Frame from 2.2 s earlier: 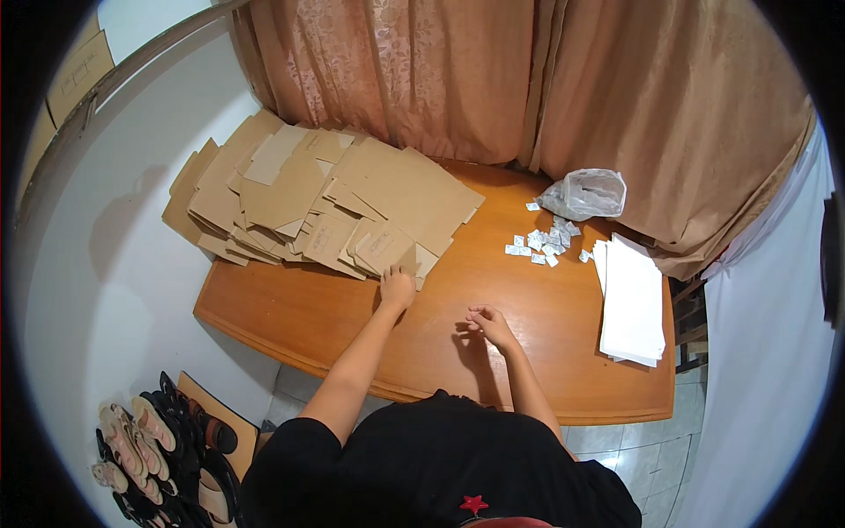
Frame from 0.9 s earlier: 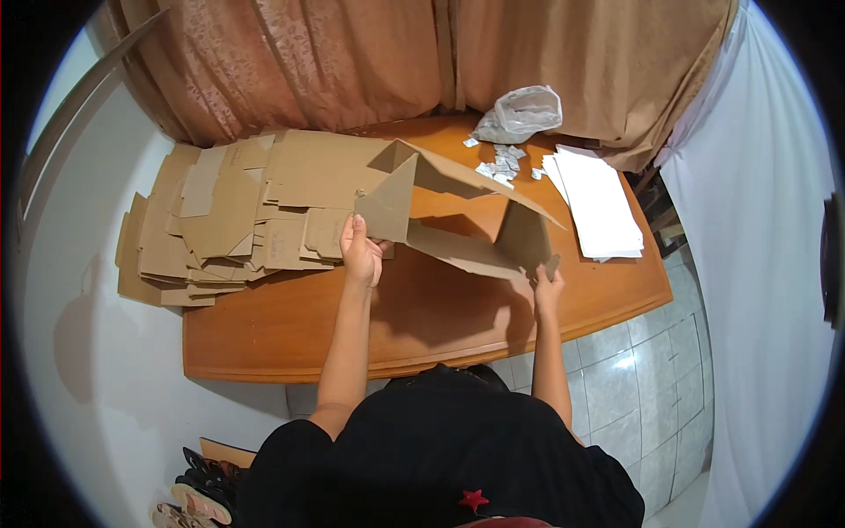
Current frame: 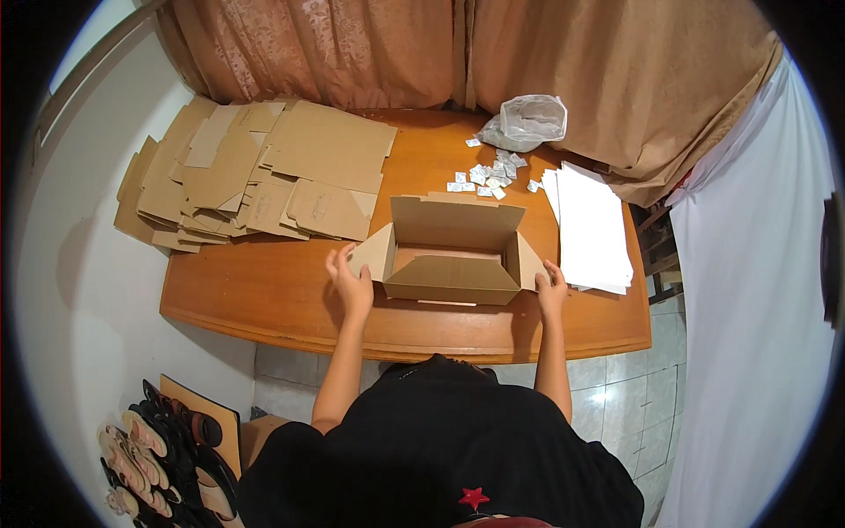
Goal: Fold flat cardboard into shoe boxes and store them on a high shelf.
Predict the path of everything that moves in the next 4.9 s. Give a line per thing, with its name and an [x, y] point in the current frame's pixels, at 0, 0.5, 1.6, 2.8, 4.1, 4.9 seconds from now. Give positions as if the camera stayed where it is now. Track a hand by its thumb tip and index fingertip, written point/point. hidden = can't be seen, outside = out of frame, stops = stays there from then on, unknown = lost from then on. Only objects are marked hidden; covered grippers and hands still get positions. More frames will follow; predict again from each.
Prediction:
left hand: [363, 261]/[353, 246] [415, 281]/[374, 252] [420, 304]/[405, 253] [447, 318]/[438, 258] [443, 307]/[434, 281] [431, 272]/[423, 255]
right hand: [538, 274]/[545, 261] [521, 261]/[533, 241] [509, 282]/[515, 250] [491, 272]/[518, 244] [479, 269]/[504, 236] [505, 241]/[507, 234]

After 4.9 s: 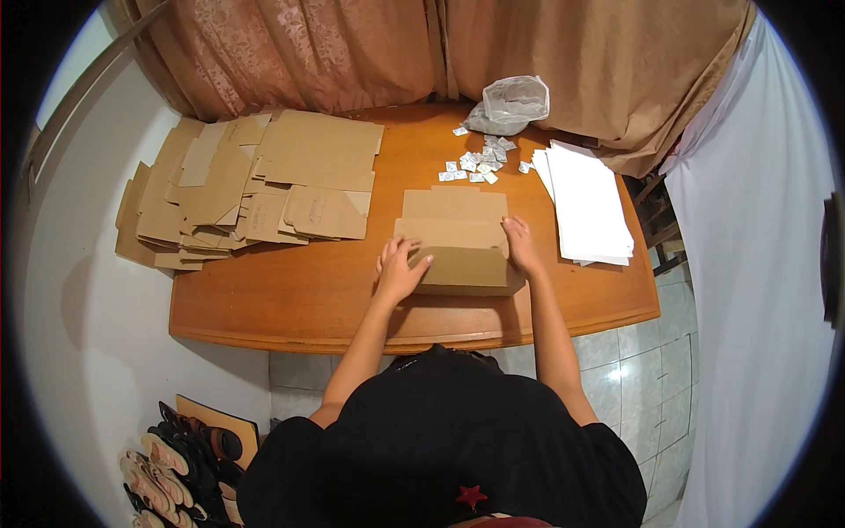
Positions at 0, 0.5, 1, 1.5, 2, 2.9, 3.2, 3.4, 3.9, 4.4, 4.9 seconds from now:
brown cardboard shoe box: [454, 253] [454, 252] [454, 252] [439, 243] [414, 207] [449, 237] stops
white paper sheet: [589, 202] [589, 202] [589, 202] [589, 202] [589, 202] [589, 202] [589, 202] [591, 206] [571, 231] [516, 217] [451, 228]
left hand: [430, 262]/[420, 246] [425, 259]/[409, 235] [412, 262]/[388, 247] [400, 259]/[376, 258] [452, 257]/[449, 222] [503, 264]/[501, 241] [547, 268]/[551, 248] [554, 255]/[556, 237] [552, 217]/[543, 227] [491, 202]/[492, 201] [415, 219]/[406, 209]
right hand: [500, 224]/[502, 217] [479, 254]/[500, 222] [477, 253]/[479, 222] [471, 242]/[472, 220] [491, 218]/[486, 213] [532, 252]/[537, 244] [558, 260]/[567, 247] [558, 258]/[562, 254] [547, 264]/[551, 264] [530, 270]/[534, 264] [487, 231]/[486, 222]

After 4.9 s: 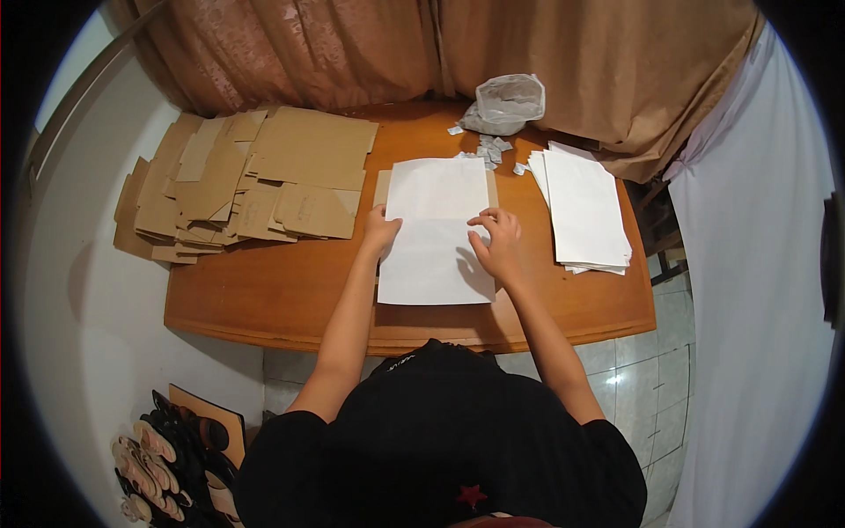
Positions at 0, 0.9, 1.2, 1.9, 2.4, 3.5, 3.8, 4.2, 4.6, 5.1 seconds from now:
small silica gel packet: [467, 179] [467, 179] [467, 179] [467, 179] [469, 183] [437, 269] stops
left hand: [403, 220]/[395, 209] [462, 275]/[456, 271] [466, 276]/[456, 277] [451, 226]/[451, 203] [453, 244]/[451, 218] [389, 209]/[378, 202] [397, 206]/[383, 198] [395, 206]/[375, 190] [396, 207]/[388, 189] [377, 220]/[373, 207]
right hand: [473, 235]/[473, 226] [450, 227]/[448, 206] [452, 234]/[451, 210] [472, 218]/[485, 202] [471, 189]/[472, 178] [463, 209]/[469, 199] [474, 197]/[488, 194] [478, 195]/[486, 191] [479, 215]/[483, 205] [487, 225]/[490, 218]

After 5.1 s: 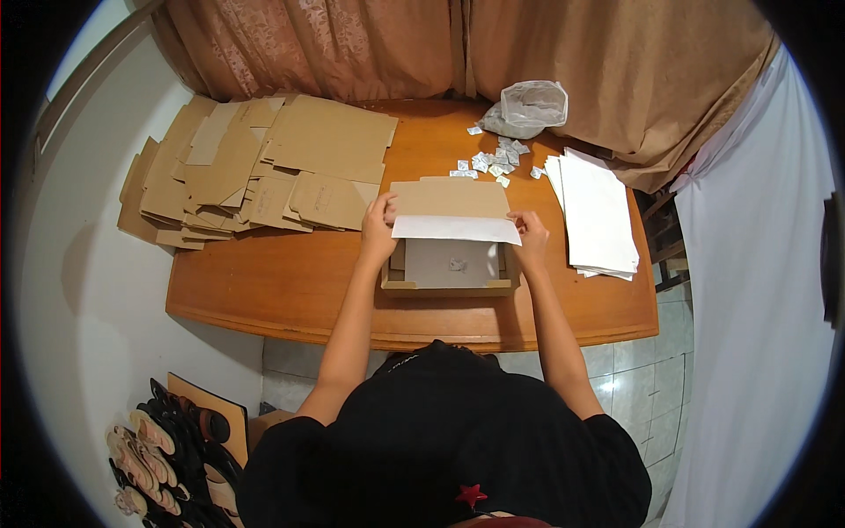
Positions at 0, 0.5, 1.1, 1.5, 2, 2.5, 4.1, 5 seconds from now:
brown cardboard shoe box: [450, 247] [450, 247] [450, 247] [450, 237] [448, 249] [449, 247] [343, 283] hidden
left hand: [401, 213]/[397, 201] [411, 248]/[400, 223] [388, 259]/[379, 243] [387, 251]/[380, 239] [412, 263]/[376, 241] [426, 272]/[395, 244] [356, 323]/[330, 299] unknown
right hand: [507, 225]/[511, 219] [514, 245]/[518, 228] [511, 227]/[525, 214] [530, 204]/[526, 200] [497, 266]/[509, 247] [479, 275]/[494, 256] [397, 338]/[393, 279] unknown

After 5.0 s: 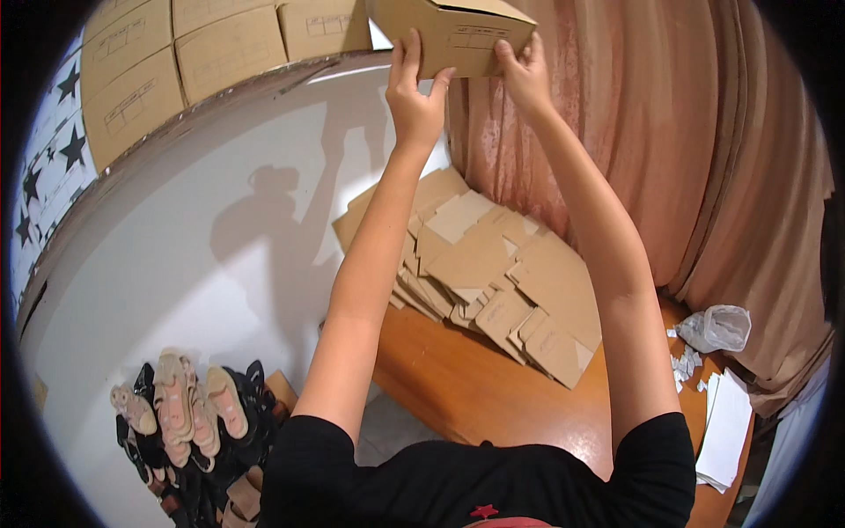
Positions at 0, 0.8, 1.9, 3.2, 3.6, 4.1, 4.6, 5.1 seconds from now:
brown cardboard shoe box: [456, 33] [396, 24] hidden hidden hidden hidden hidden hidden
brown cardboard shoe box: [557, 306] [557, 306] [559, 308] [595, 340] [601, 362] [595, 368] [616, 393] [595, 389]
left hand: [445, 75]/[411, 38] [411, 82]/[386, 45] [545, 379]/[558, 354] [532, 329]/[544, 333] [566, 352]/[565, 366] [563, 353]/[558, 367] [574, 376]/[566, 370] [540, 380]/[535, 374]
right hand: [493, 47]/[518, 32] [410, 40]/[429, 23] [572, 370]/[585, 364] [642, 445]/[642, 434] [636, 423]/[634, 415] [630, 421]/[624, 416] [668, 441]/[667, 430] [649, 431]/[649, 418]

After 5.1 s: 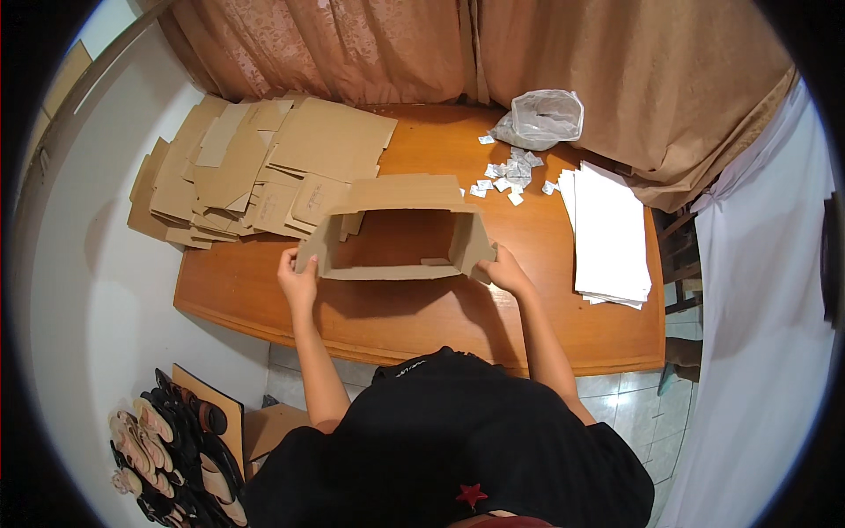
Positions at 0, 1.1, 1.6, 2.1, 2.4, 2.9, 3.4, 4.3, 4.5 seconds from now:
brown cardboard shoe box: [400, 234] [414, 242] [413, 252] stops
left hand: [314, 256]/[305, 252] [377, 282]/[339, 250] [385, 296]/[343, 246] [402, 287]/[384, 249] [419, 286]/[404, 253] [418, 286]/[403, 259] [411, 279]/[399, 253] [423, 293]/[400, 265] [426, 294]/[399, 266]
right hand: [482, 261]/[477, 245] [482, 237]/[490, 215] [480, 233]/[484, 195] [484, 246]/[472, 223] [494, 236]/[499, 217] [473, 233]/[472, 220] [456, 247]/[469, 202] [443, 242]/[458, 200] [443, 241]/[459, 199]

